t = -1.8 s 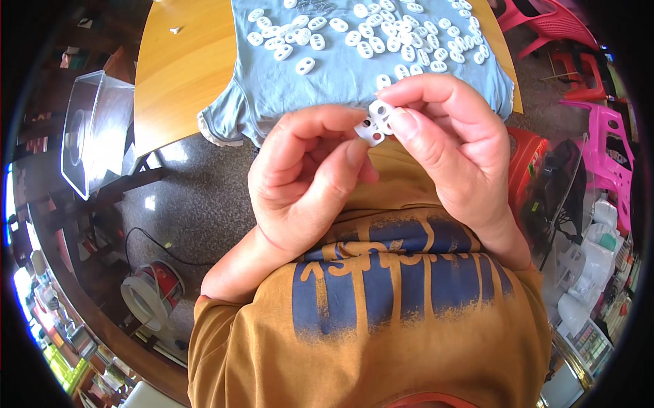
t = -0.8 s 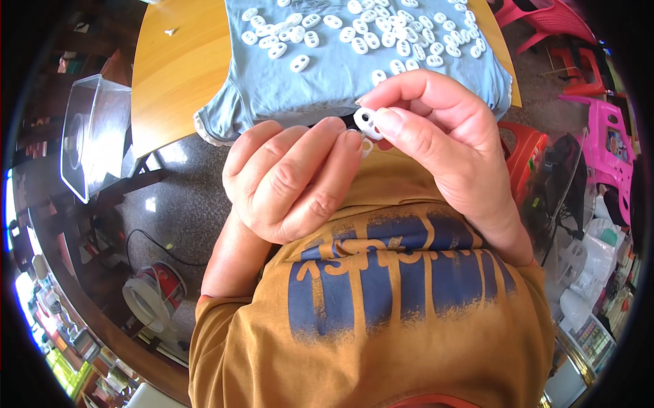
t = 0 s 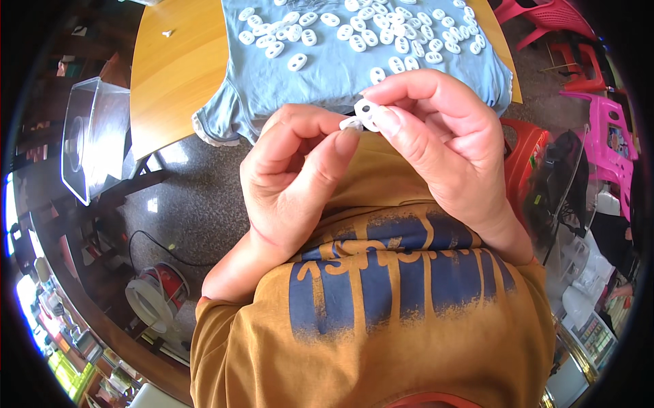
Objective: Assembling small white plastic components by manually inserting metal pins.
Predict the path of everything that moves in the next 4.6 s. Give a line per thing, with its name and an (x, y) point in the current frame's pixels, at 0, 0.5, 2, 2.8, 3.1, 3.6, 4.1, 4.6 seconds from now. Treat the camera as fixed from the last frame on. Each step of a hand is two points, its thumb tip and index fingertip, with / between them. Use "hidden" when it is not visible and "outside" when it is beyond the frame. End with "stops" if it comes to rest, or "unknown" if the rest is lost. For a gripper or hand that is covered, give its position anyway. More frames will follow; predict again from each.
white oval two-hole plastic shell: (369, 114) (368, 114) (375, 117) (376, 122) (377, 124) (380, 131) stops
white two-hole plastic insert: (352, 124) (354, 129) (361, 134) (369, 136) (369, 138) (373, 149) stops
left hand: (350, 143)/(346, 132) (342, 133)/(350, 143) (356, 150)/(359, 153) (359, 155)/(365, 152) (365, 160)/(363, 140) (367, 176)/(356, 114) stops
right hand: (391, 118)/(374, 99) (387, 120)/(374, 98) (400, 125)/(383, 100) (388, 153)/(371, 105) (388, 153)/(370, 107) (389, 171)/(367, 115) (389, 169)/(359, 116) (390, 172)/(364, 111)

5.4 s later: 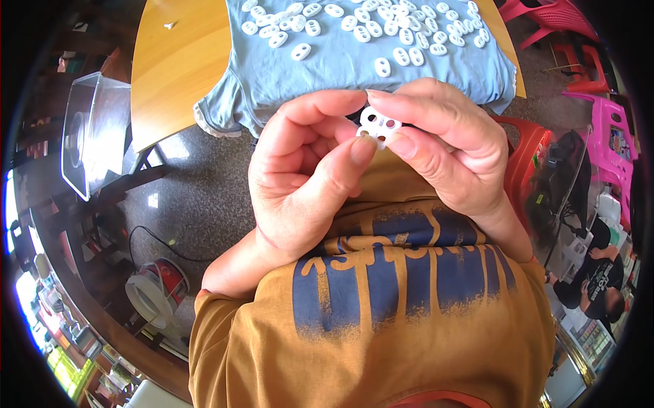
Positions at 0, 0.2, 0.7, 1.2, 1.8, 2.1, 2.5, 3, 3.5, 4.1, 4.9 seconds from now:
white oval two-hole plastic shell: (381, 120) (382, 122) (380, 108) (362, 2) outside outside outside outside stops
white two-hole plastic insert: (372, 137) (373, 138) (372, 124) (347, 6) (322, 15) (374, 83) (389, 92) (383, 84) (383, 79) (404, 95) (331, 24)
left hand: (363, 150)/(352, 95) (366, 149)/(355, 97) (361, 123)/(357, 80) (342, 9)/outside (323, 23)/(320, 11) (361, 91)/(368, 69) (367, 101)/(382, 78) (374, 92)/(381, 69) (374, 89)/(377, 70) (389, 109)/(397, 84) (317, 27)/(320, 12)
right hand: (394, 140)/(375, 102) (396, 143)/(376, 106) (396, 125)/(375, 89) (378, 6)/outside (383, 3)/outside outside outside outside (354, 15)/(356, 5) (349, 3)/outside (359, 14)/outside

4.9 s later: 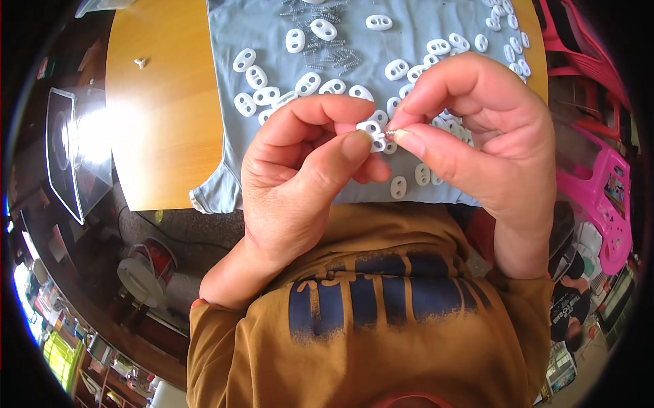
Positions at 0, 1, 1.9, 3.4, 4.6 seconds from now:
white two-hole plastic insert: (372, 136) (375, 144) (361, 182) (356, 157) (362, 152)
white oval two-hole plastic shell: (361, 95) (361, 95) (361, 95) (400, 125) (391, 130)
small metal spring pin: (387, 134) (383, 137) (376, 177) (374, 145) (375, 144)
left hand: (353, 138)/(359, 104) (365, 153)/(366, 131) (348, 186)/(352, 167) (337, 159)/(344, 131) (348, 156)/(350, 129)
right hand: (412, 136)/(414, 110) (404, 148)/(402, 132) (410, 159)/(409, 144) (431, 124)/(384, 100) (410, 129)/(382, 109)

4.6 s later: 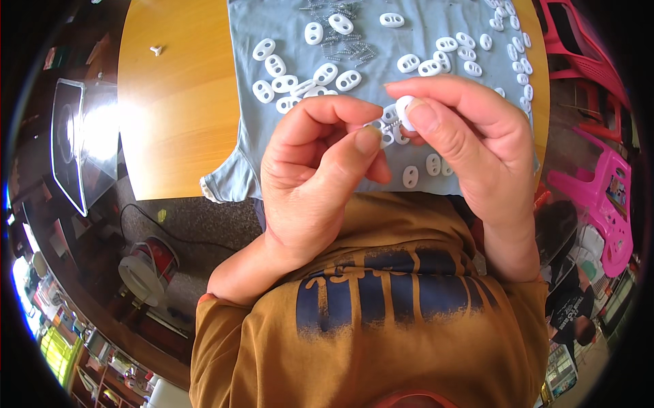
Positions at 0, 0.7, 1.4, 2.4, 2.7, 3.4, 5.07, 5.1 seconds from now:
white two-hole plastic insert: (379, 133) (382, 135) (391, 138) (395, 150) (408, 157) (424, 178) hidden hidden
white oval two-hole plastic shell: (406, 112) (401, 117) (403, 124) (408, 142) (417, 144) (432, 169) hidden hidden
left hand: (365, 135)/(368, 111) (371, 141)/(370, 117) (383, 144)/(380, 117) (384, 158)/(390, 111) (384, 171)/(392, 112) (404, 193)/(415, 139) unknown
right hand: (425, 109)/(397, 92) (417, 115)/(394, 96) (425, 131)/(411, 107) (421, 162)/(410, 124) (418, 174)/(413, 121) (440, 198)/(419, 146) unknown

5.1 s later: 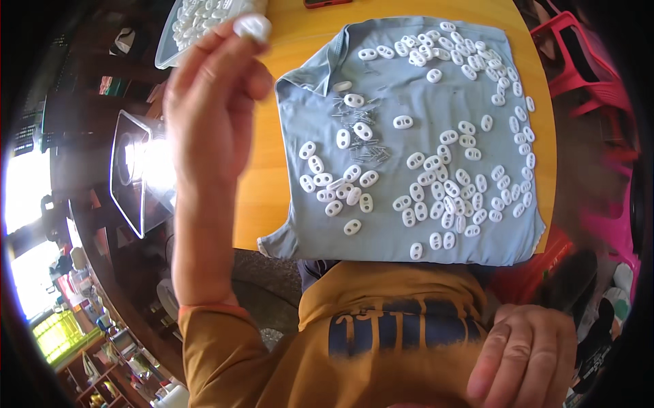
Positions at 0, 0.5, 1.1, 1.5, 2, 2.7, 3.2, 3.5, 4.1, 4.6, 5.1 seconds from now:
white two-hole plastic insert: hidden (317, 138) (300, 114) hidden hidden hidden hidden hidden hidden hidden hidden
white oval two-hole plastic shell: (252, 28) (321, 133) (302, 111) hidden hidden hidden hidden hidden hidden hidden hidden
small metal spring pin: hidden hidden hidden hidden hidden hidden hidden (443, 232) (510, 209) (519, 196) (519, 198)
left hand: (230, 45)/(242, 26) (303, 151)/(313, 112) (278, 120)/(283, 88) (162, 13)/(153, 8) (342, 171)/(348, 158) (367, 180)/(370, 181) (394, 217)/(414, 209) (422, 230)/(441, 225) (413, 171)/(425, 138) (403, 257)/(417, 246) (383, 258)/(399, 251)

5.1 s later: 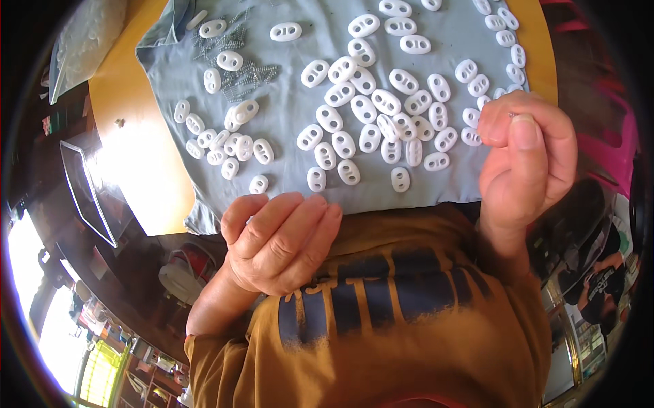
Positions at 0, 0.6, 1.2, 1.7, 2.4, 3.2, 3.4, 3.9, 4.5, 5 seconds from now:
small metal spring pin: (512, 115) (508, 114) (505, 107) (506, 118) (499, 118) (486, 126) (487, 125) (487, 124) (490, 121) (531, 138)
left hand: (313, 218)/(330, 207) (308, 177)/(310, 161) (318, 158)/(318, 136) (292, 160)/(291, 141) (278, 149)/(276, 113) outside (352, 7)/outside outside outside outside
right hand: (526, 125)/(510, 106) (521, 125)/(503, 104) (518, 119)/(501, 99) (513, 127)/(509, 108) (497, 127)/(507, 109) (490, 130)/(497, 114) (490, 128)/(499, 114) (486, 126)/(502, 117) (490, 128)/(505, 117) (520, 140)/(536, 123)

